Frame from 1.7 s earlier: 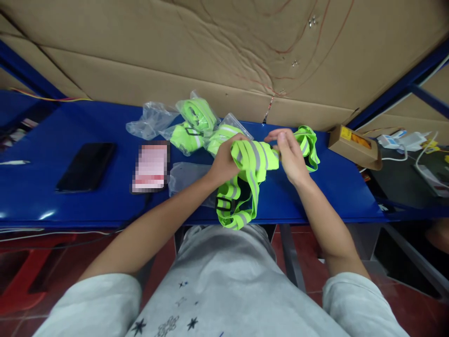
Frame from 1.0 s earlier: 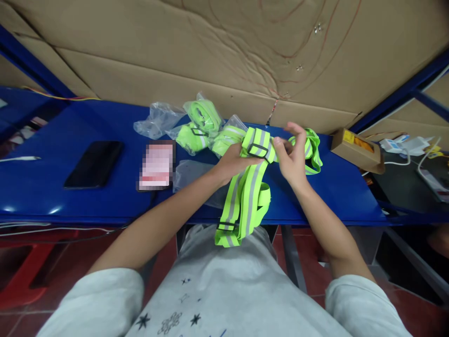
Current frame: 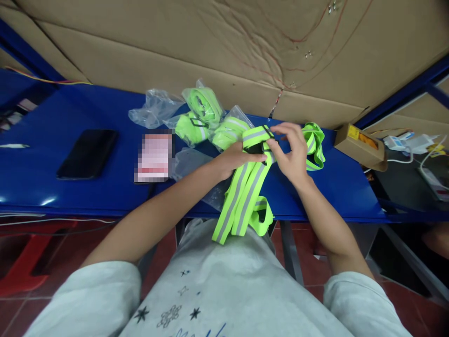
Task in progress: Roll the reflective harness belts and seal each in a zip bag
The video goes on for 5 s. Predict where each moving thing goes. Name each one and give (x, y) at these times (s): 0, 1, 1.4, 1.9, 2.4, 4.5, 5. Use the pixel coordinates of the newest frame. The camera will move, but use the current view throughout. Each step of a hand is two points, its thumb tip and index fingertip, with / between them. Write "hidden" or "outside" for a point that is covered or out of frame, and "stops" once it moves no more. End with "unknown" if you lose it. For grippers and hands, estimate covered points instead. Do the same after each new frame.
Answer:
neon green reflective harness belt: (247, 182) (259, 177) (257, 186) (253, 191) (253, 189) (235, 164) (237, 165)
left hand: (271, 158)/(267, 150) (272, 148)/(266, 126) (264, 149)/(269, 131) (254, 147)/(261, 136) (253, 148)/(259, 140) unknown
right hand: (267, 143)/(269, 129) (283, 131)/(281, 132) (274, 136)/(273, 144) (261, 157)/(260, 130) (261, 157)/(264, 135) (424, 145)/(417, 128) (401, 159)/(382, 164)

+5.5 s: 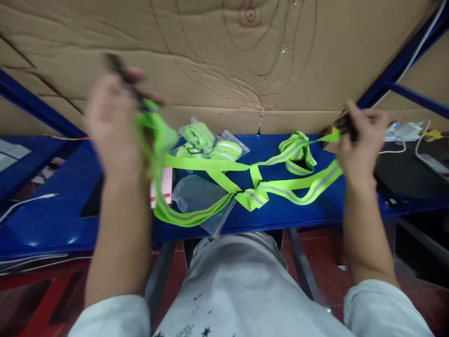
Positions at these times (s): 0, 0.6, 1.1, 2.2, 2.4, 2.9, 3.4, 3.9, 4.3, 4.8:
neon green reflective harness belt: (244, 187) (252, 189) (250, 189) (248, 175) (250, 168) (245, 161) (240, 189) (246, 180) (242, 189) (247, 182)
left hand: (131, 86)/(139, 82) (255, 161)/(252, 153) (257, 165)/(251, 167) (238, 113)/(249, 134) (240, 133)/(245, 122) (252, 138)/(246, 123) (257, 166)/(254, 156) (263, 180)/(265, 174) (256, 180)/(256, 171) (261, 185)/(264, 187)
right hand: (341, 133)/(343, 105) (272, 153)/(259, 134) (268, 156)/(255, 138) (249, 148)/(242, 128) (259, 117)/(254, 111) (248, 113)/(240, 113) (234, 163)/(228, 135) (238, 130)/(245, 143) (230, 169)/(232, 152) (248, 145)/(246, 157)

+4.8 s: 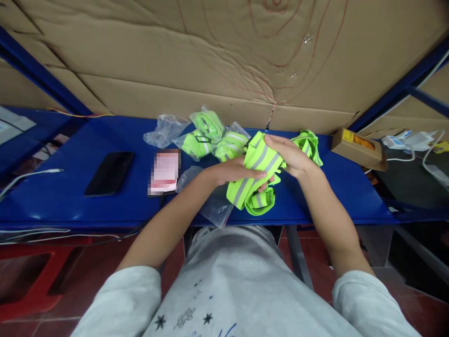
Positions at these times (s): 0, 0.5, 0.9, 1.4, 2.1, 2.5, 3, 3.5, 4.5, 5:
neon green reflective harness belt: (256, 174) (254, 177) (264, 165) (251, 177) (258, 172) (260, 167) (257, 166) (262, 151) (290, 129) (274, 135)
left hand: (272, 179)/(273, 181) (266, 180)/(270, 171) (272, 186)/(272, 182) (270, 181)/(272, 174) (264, 197)/(267, 187) (266, 180)/(268, 166) (266, 180)/(267, 165) (266, 167)/(264, 156) (231, 135)/(222, 124) (271, 165)/(263, 152)
right hand: (262, 136)/(256, 150) (246, 161)/(245, 143) (274, 129)/(263, 147) (249, 170)/(245, 156) (268, 133)/(263, 150) (265, 135)/(258, 150) (251, 158)/(252, 140) (257, 142)/(262, 123) (292, 122)/(302, 112) (280, 128)/(284, 121)

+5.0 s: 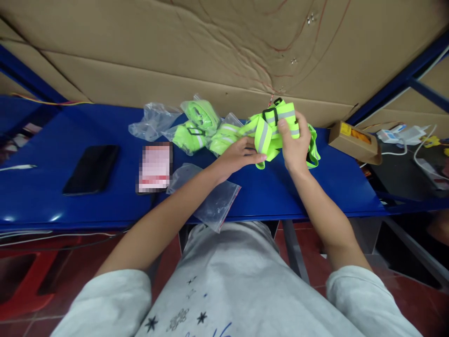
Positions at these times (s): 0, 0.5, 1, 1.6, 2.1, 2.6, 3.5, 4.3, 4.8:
neon green reflective harness belt: (272, 127) (272, 126) (271, 129) (259, 146) (262, 156) (255, 155) (270, 128) (258, 135) (260, 139)
left hand: (269, 159)/(260, 145) (251, 156)/(257, 155) (248, 131)/(244, 140) (275, 171)/(274, 142) (265, 177)/(266, 164) (264, 173)/(261, 166) (256, 139)/(247, 120) (258, 140)/(246, 132) (268, 141)/(272, 135)
right hand: (279, 120)/(283, 112) (289, 117)/(290, 113) (285, 116)/(282, 115) (256, 154)/(251, 128) (267, 129)/(259, 143) (254, 154)/(251, 139) (267, 129)/(279, 118) (252, 138)/(260, 128) (264, 129)/(253, 133)

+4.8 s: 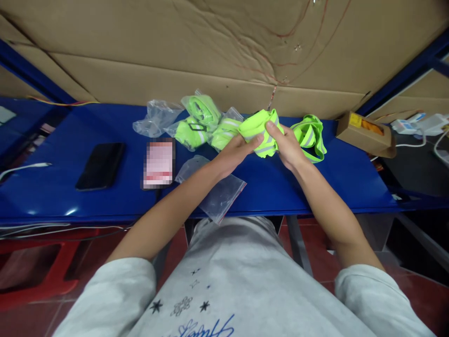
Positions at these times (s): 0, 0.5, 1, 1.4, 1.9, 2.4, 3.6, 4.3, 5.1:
neon green reflective harness belt: (261, 132) (269, 136) (290, 171) (292, 170) (286, 175) (280, 181) (267, 176) (229, 169) (246, 160)
clear zip bag: (214, 191) (214, 191) (223, 180) (235, 173) (234, 176) (233, 172) (229, 169) (231, 167) (247, 152)
left hand: (269, 134)/(274, 127) (263, 123)/(269, 118) (231, 215)/(255, 170) (260, 198)/(261, 151) (265, 200)/(260, 160) (267, 203)/(263, 151) (262, 195)/(268, 152) (279, 179)/(296, 136) (245, 128)/(258, 122)
right hand: (265, 122)/(255, 127) (261, 145)/(257, 127) (287, 171)/(281, 162) (287, 172)/(283, 161) (283, 171)/(278, 165) (271, 184)/(273, 173) (265, 175)/(264, 162) (269, 159)/(261, 168) (264, 145)/(268, 141)

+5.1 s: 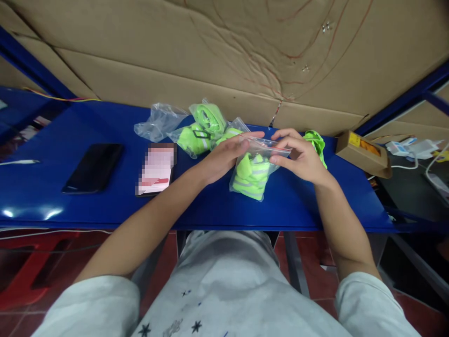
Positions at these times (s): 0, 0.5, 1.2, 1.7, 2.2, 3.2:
neon green reflective harness belt: (251, 175) (252, 174) (254, 174) (257, 179) (260, 182) (262, 187)
clear zip bag: (254, 168) (256, 166) (258, 166) (261, 171) (264, 174) (261, 182)
left hand: (254, 145)/(266, 138) (251, 140)/(255, 137) (251, 138)/(258, 136) (256, 145)/(264, 143) (261, 149)/(269, 147) (267, 160)/(265, 162)
right hand: (270, 163)/(273, 158) (282, 147)/(284, 149) (285, 146)/(288, 151) (284, 150)/(285, 155) (278, 156)/(281, 159) (266, 165)/(268, 165)

